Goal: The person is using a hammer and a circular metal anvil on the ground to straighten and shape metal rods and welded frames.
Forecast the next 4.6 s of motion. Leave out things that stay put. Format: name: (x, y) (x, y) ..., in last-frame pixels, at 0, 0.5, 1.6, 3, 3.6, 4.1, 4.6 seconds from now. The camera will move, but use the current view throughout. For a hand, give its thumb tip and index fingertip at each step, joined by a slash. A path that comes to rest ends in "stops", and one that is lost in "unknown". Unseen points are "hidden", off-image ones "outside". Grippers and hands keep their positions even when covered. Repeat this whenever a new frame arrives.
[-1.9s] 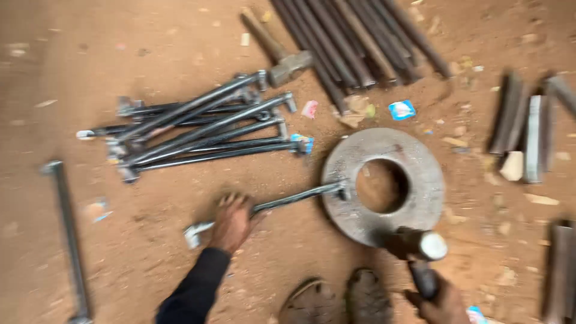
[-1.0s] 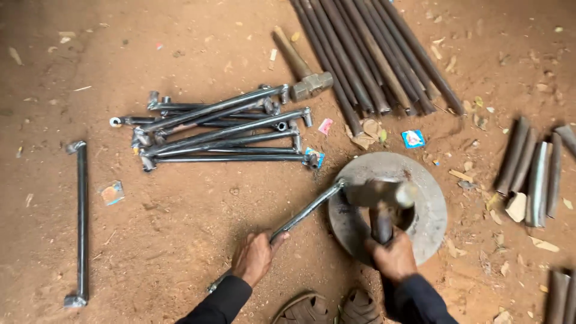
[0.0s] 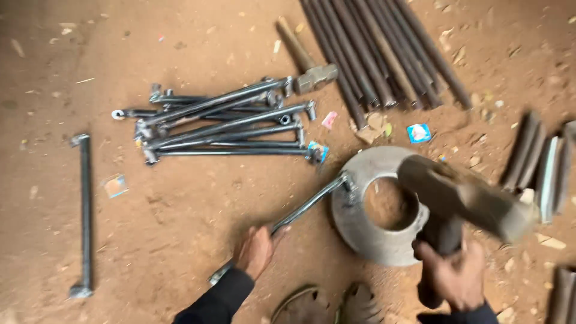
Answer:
short sledge hammer with dark handle: (452, 216) (401, 217) (510, 193) (397, 185) (406, 182) (413, 259) (415, 277)
steel rod with welded end sleeves and mottled seam: (279, 226) (277, 232) (279, 233) (276, 225) (278, 229) (277, 231) (269, 236)
left hand: (286, 231)/(270, 243) (285, 233)/(268, 242) (281, 238)/(264, 239) (280, 235)/(257, 231) (282, 236)/(257, 234) (278, 241)/(261, 233) (267, 240)/(258, 232)
right hand: (418, 251)/(429, 236) (391, 253)/(399, 233) (457, 210)/(457, 202) (397, 237)/(408, 222) (396, 237)/(401, 216) (410, 302)/(423, 285) (423, 321)/(431, 300)

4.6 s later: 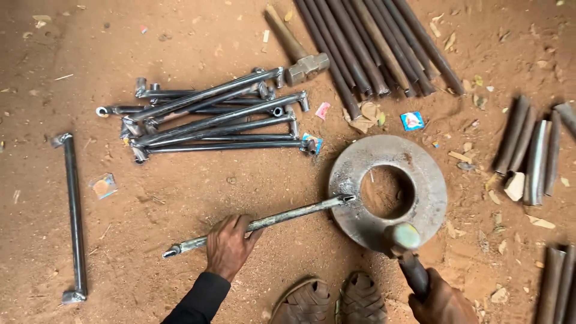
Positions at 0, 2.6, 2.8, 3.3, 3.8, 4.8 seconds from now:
short sledge hammer with dark handle: (407, 255) hidden hidden hidden hidden (379, 204)
steel rod with welded end sleeves and mottled seam: (259, 224) (61, 207) stops
smooth dark steel rod with welded end sleeves: (220, 120) (210, 107) (214, 109) (258, 224) (263, 250) (264, 240)
left hand: (259, 228)/(249, 221) (212, 111)/(196, 103) (216, 114)/(201, 109) (253, 232)/(247, 236) (264, 247)/(252, 251) (270, 249)/(251, 257)

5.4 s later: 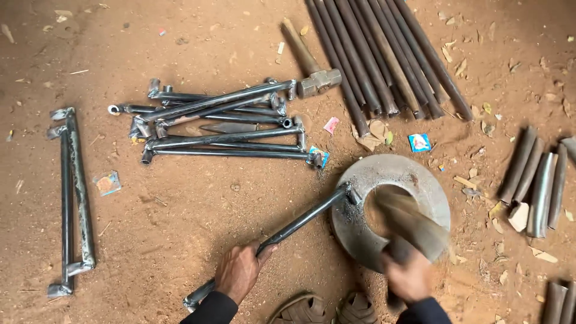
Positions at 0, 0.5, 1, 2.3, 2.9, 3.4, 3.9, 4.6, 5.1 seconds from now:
short sledge hammer with dark handle: (407, 236) (467, 249) (387, 252) (414, 169) (421, 167) (403, 238) (412, 282) hidden hidden
smooth dark steel rod with welded end sleeves: (268, 245) (267, 242) (265, 239) (268, 240) (270, 241) (265, 239) (282, 228) (334, 238) (304, 244)
left hand: (270, 247)/(254, 251) (267, 243)/(251, 245) (260, 244)/(255, 247) (269, 246)/(250, 246) (269, 248)/(251, 248) (267, 246)/(249, 239) (293, 237)/(282, 235) outside/(508, 252) unknown
right hand: (389, 253)/(400, 239) (410, 265)/(421, 245) (376, 285)/(389, 264) (399, 228)/(406, 202) (410, 232)/(412, 208) (396, 278)/(406, 254) (450, 259)/(438, 247) outside/(539, 178) unknown

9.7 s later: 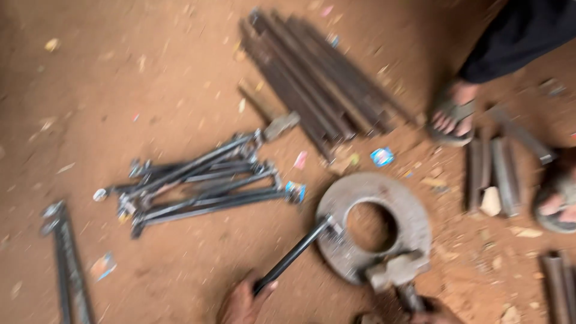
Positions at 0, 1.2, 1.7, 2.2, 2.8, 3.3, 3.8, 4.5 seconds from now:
short sledge hammer with dark handle: hidden (376, 231) (359, 244) (406, 252) (387, 274) (380, 204) (337, 177) (333, 219)
smooth dark steel rod with welded end sleeves: (265, 283) (256, 287) (256, 291) (255, 290) (251, 295) (244, 280) stops
left hand: (274, 280)/(258, 280) (268, 278)/(256, 285) (268, 285)/(258, 292) (266, 282)/(255, 288) (258, 291)/(251, 288) (257, 279)/(238, 290) (256, 277)/(239, 284) (257, 278)/(240, 284)

